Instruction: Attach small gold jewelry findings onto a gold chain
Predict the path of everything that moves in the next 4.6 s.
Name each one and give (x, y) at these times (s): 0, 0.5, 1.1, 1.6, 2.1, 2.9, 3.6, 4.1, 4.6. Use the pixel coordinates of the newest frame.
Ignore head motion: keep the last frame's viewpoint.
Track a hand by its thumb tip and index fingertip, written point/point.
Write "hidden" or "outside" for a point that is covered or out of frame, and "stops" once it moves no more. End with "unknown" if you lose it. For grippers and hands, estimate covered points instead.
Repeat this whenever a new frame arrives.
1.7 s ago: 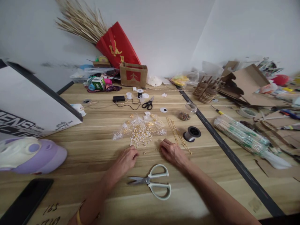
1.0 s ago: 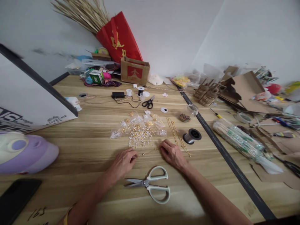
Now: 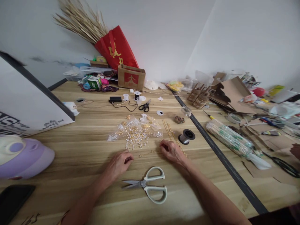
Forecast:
left hand: (130, 160)/(133, 163) (129, 161)/(132, 163) (147, 162)/(155, 159) (146, 162)/(155, 154) stops
right hand: (164, 149)/(161, 149) (162, 151)/(161, 152) (161, 152)/(162, 153) (163, 152)/(163, 153) (163, 154)/(163, 155) (164, 155)/(164, 156) (165, 154)/(165, 156) (166, 155)/(165, 156) (163, 154)/(164, 156)

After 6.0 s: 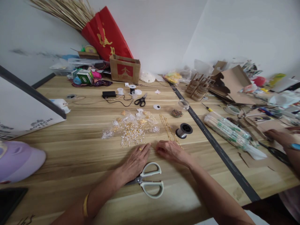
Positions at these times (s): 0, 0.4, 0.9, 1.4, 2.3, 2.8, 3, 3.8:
left hand: (142, 158)/(151, 149) (142, 158)/(152, 150) (143, 159)/(152, 149) (137, 144)/(142, 142) (134, 153)/(134, 157) (133, 153)/(133, 157) stops
right hand: (159, 150)/(159, 152) (159, 150)/(161, 153) (159, 150)/(160, 154) (158, 151)/(159, 154) (153, 152)/(151, 151) (153, 153)/(149, 150) (153, 153)/(149, 149) (139, 151)/(140, 152)

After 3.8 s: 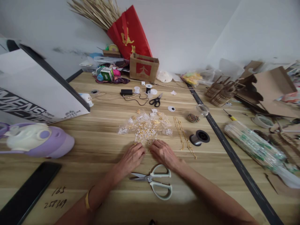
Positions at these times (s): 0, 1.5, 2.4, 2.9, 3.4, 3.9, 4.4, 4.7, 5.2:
left hand: (144, 152)/(143, 156) (141, 152)/(142, 155) (134, 144)/(136, 147) (135, 140)/(136, 142) (140, 136)/(142, 138) (147, 135)/(147, 138) (144, 134)/(145, 137) (144, 134)/(146, 135) (145, 132)/(145, 133)
right hand: (151, 151)/(151, 152) (155, 148)/(152, 149) (156, 151)/(155, 153) (160, 147)/(161, 154) stops

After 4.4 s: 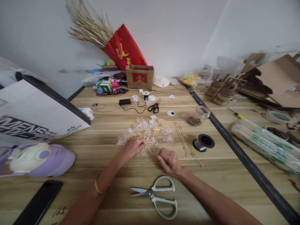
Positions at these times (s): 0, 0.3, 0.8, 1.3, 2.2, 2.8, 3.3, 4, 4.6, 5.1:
left hand: (143, 144)/(145, 147) (143, 143)/(145, 145) (144, 142)/(145, 142) (138, 145)/(142, 146) (136, 145)/(137, 146) (139, 144)/(140, 148) (134, 145)/(135, 147) (137, 141)/(135, 140) (137, 144)/(138, 145) (138, 144)/(138, 146)

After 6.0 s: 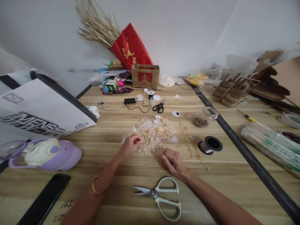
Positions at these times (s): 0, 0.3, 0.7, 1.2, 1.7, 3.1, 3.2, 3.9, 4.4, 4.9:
small gold bead finding: (142, 140) (143, 139) (144, 141) (156, 150) (157, 156) hidden hidden hidden hidden hidden
left hand: (142, 141)/(142, 143) (143, 140)/(142, 142) (145, 142)/(143, 141) (156, 151)/(156, 151) (154, 156)/(156, 158) (144, 141)/(147, 142) (143, 141)/(146, 141) (145, 142)/(148, 144) (138, 139)/(141, 140) (137, 147)/(141, 150)
right hand: (163, 157)/(166, 164) (163, 157)/(165, 164) (163, 156)/(165, 164) (157, 158)/(155, 148) (157, 157)/(156, 160) (162, 155)/(161, 158) stops

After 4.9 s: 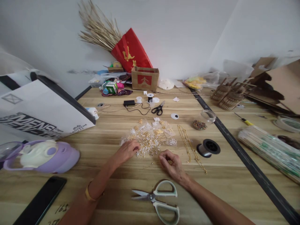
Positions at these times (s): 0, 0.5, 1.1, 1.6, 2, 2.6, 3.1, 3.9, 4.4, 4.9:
thin clear thread with small gold beads: (158, 157) (158, 157) (158, 157) (158, 157) (158, 156) (160, 154) (163, 152) stops
left hand: (136, 149)/(139, 152) (140, 152)/(141, 155) (141, 146)/(141, 148) (144, 148)/(141, 149) (145, 149)/(142, 149) (145, 148)/(147, 149) (150, 151)/(151, 153) (151, 148)/(151, 150) (148, 148)/(150, 152) (146, 145)/(149, 146)
right hand: (160, 157)/(161, 161) (160, 157)/(161, 161) (161, 157)/(161, 161) (161, 157)/(161, 161) (161, 157)/(160, 160) (162, 155)/(162, 159) (164, 152)/(164, 157) stops

